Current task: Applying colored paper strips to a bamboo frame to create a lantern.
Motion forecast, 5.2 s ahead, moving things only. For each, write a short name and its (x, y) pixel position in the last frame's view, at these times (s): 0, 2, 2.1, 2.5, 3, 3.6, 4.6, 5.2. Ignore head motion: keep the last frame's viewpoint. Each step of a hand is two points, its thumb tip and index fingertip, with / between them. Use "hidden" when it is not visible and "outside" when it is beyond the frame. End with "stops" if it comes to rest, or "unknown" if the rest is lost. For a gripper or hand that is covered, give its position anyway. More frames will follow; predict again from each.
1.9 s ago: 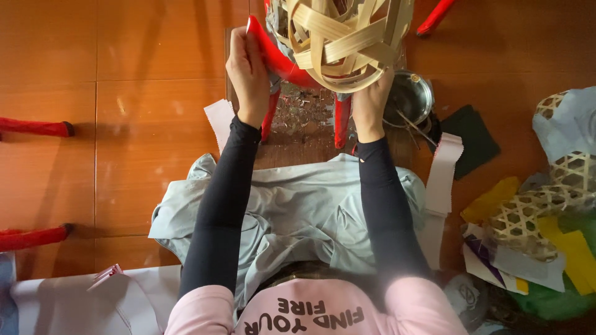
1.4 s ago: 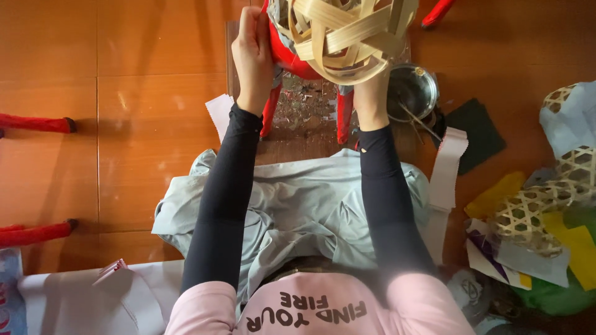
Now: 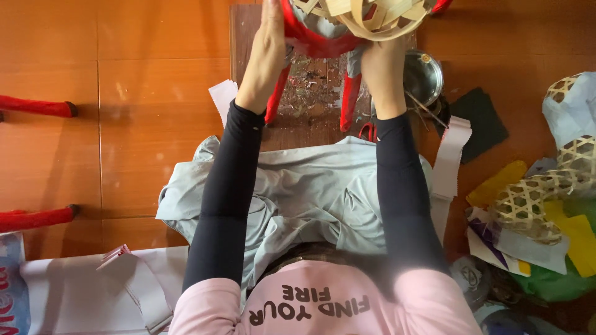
bamboo horse frame with red paper: (324, 28) (313, 55) (313, 55) (310, 49) (310, 49) (243, 28) (186, 13) (246, 41)
left hand: (272, 8)/outside (268, 106)/(261, 81) (269, 110)/(258, 80) (224, 133)/(216, 125) (241, 136)/(236, 124) (243, 123)/(225, 116) (231, 119)/(222, 123) (241, 130)/(222, 117)

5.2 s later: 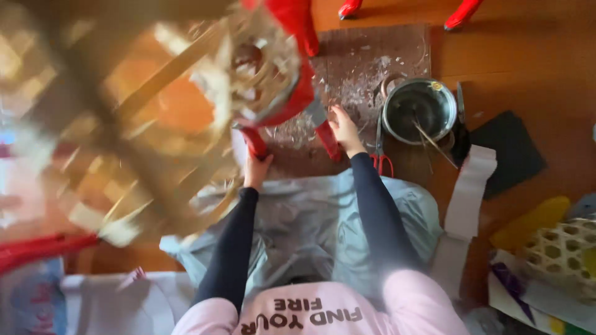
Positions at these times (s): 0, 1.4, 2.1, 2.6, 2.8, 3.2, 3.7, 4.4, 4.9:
bamboo horse frame with red paper: (265, 74) (294, 102) stops
short red-and-white paper piece: hidden hidden (245, 149) (251, 157) (295, 170) (369, 151) (386, 137) stops
short red-and-white paper piece: hidden hidden (240, 158) (246, 170) (296, 203) (331, 190) (323, 168) (343, 187) (392, 147)
left hand: (270, 153)/(252, 141) (257, 174)/(239, 162) (235, 174)/(238, 175) (247, 181)/(246, 179) (287, 201)/(290, 195) (322, 209)/(328, 199) (314, 185)/(316, 173) (317, 206)/(324, 194) (251, 161)/(227, 162)
right hand: (330, 121)/(333, 103) (347, 175)/(358, 157) (345, 187)/(348, 168) (338, 185)/(345, 168) (315, 191)/(309, 195) (366, 179)/(365, 164) (478, 157)/(475, 144) (349, 194)/(349, 179) (395, 153)/(402, 128)

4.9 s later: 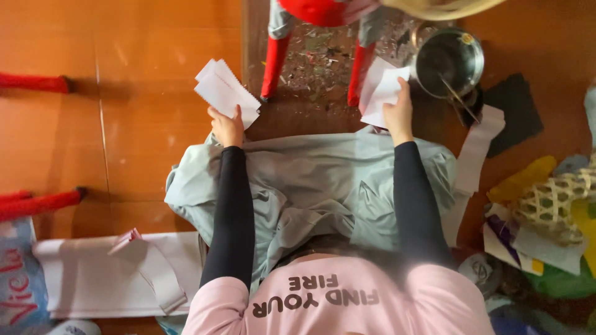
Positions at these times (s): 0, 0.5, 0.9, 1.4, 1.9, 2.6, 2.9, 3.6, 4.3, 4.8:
long red-and-white paper strip: hidden hidden hidden hidden hidden hidden (467, 160) (457, 156) (538, 160) (406, 150)
short red-and-white paper piece: (374, 79) (378, 80) (369, 106) (267, 132) (213, 106) hidden hidden hidden hidden hidden
short red-and-white paper piece: (386, 96) (378, 84) (372, 109) (269, 138) (218, 113) hidden hidden hidden hidden hidden
left hand: (237, 107)/(209, 106) (246, 107)/(212, 107) (234, 109)/(222, 106) (268, 140)/(265, 129) (215, 115)/(205, 96) (284, 152)/(289, 148) (292, 156)/(297, 153) (291, 155)/(296, 153) (290, 150)/(296, 147) (309, 154)/(331, 164)
right hand: (389, 102)/(398, 75) (358, 118)/(375, 96) (364, 125)/(368, 121) (292, 177)/(282, 167) (294, 169)/(291, 159) (380, 143)/(381, 144) (471, 175)/(473, 174) (451, 181)/(471, 190) (553, 166)/(574, 166) (377, 165)/(384, 152)

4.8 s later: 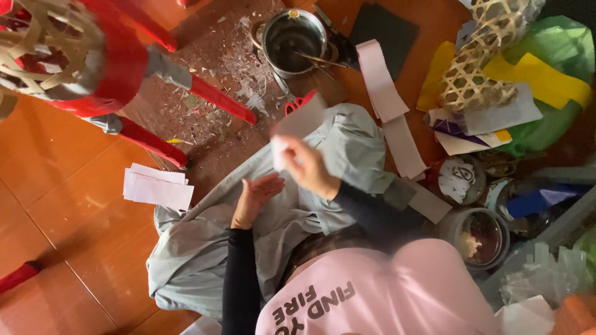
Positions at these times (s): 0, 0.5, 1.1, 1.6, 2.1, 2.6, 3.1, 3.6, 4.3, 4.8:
red-handled scissors: (292, 100) (292, 100) (292, 100) (292, 100) (292, 100) (287, 90) (285, 89) (281, 77) (286, 161) (286, 173)
long red-and-white paper strip: (298, 126) (237, 192) (263, 194) (263, 193) (266, 197) (260, 191) (262, 192) (261, 192) (254, 193) (221, 179)
left hand: (244, 178)/(272, 173) (216, 176)/(221, 169) (252, 179)/(248, 162) (255, 178)/(241, 157) (255, 177)/(252, 165) (248, 173)/(247, 162) (249, 174)/(248, 164) (249, 174)/(249, 165) (237, 180)/(234, 168) (217, 183)/(200, 160)
right hand: (286, 152)/(283, 139) (273, 218)/(269, 209) (261, 166)/(262, 167) (262, 165)/(262, 159) (262, 166)/(266, 166) (291, 107)/(295, 93) (291, 99)/(289, 81) (288, 90)/(289, 69) (292, 176)/(284, 167) (296, 191)/(287, 180)

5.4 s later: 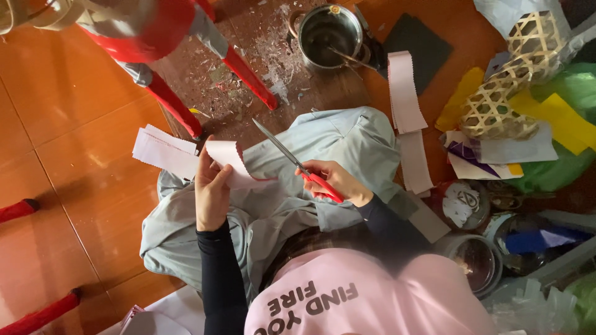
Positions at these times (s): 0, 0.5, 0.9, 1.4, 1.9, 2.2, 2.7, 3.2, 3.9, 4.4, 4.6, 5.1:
red-handled scissors: (304, 169) (318, 178) (314, 181) (309, 179) (307, 179) (315, 155) (321, 132) (277, 220) (300, 187) (300, 184) (301, 180) (308, 80)
long red-and-white paper strip: (235, 165) (252, 150) (250, 149) (269, 161) (276, 163) (277, 164) (280, 152) (250, 180) (252, 194) (265, 191) (265, 188) (246, 181)
left hand: (229, 167)/(212, 138) (247, 153)/(228, 118) (248, 154)/(232, 121) (257, 167)/(254, 136) (266, 171)/(264, 144) (269, 171)/(268, 142) (268, 170)/(267, 159) (236, 161)/(255, 152) (235, 166)/(255, 159) (267, 175)/(274, 181) (272, 174)/(280, 179) (231, 157)/(248, 155)
right hand: (307, 188)/(297, 176) (345, 196)/(310, 186) (338, 199)/(307, 189) (338, 182)/(304, 190) (328, 178)/(305, 193) (324, 172)/(308, 166) (306, 156)/(312, 138) (290, 221)/(276, 215) (319, 202)/(303, 198) (323, 190)/(300, 196) (314, 183)/(305, 193) (311, 88)/(312, 73)

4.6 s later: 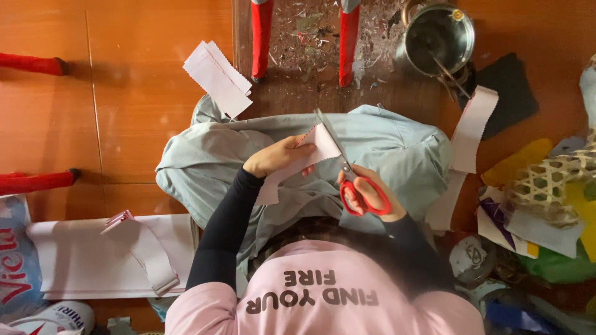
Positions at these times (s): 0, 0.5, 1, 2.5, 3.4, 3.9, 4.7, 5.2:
red-handled scissors: (348, 169) (380, 70) (392, 69) stops
long red-and-white paper strip: (300, 158) (275, 141) (296, 150) (292, 71) (300, 74) stops
thin glue brush: (451, 75) (451, 75) (451, 75) (416, 52) (346, 105) (305, 56) (312, 129) (305, 70)
left hand: (313, 148)/(318, 157) (271, 111)/(287, 117) (299, 126)/(314, 133) (284, 99)/(280, 97) (293, 100)/(296, 97) (292, 97)/(297, 98) (292, 95)/(301, 95) (296, 99)/(304, 96)
right hand: (361, 178)/(340, 181) (378, 79)/(387, 64) (309, 120)/(294, 118) (415, 77)/(408, 72) (370, 118)/(362, 110) (317, 75)/(309, 61) (328, 149)/(322, 137) (319, 94)/(312, 80)

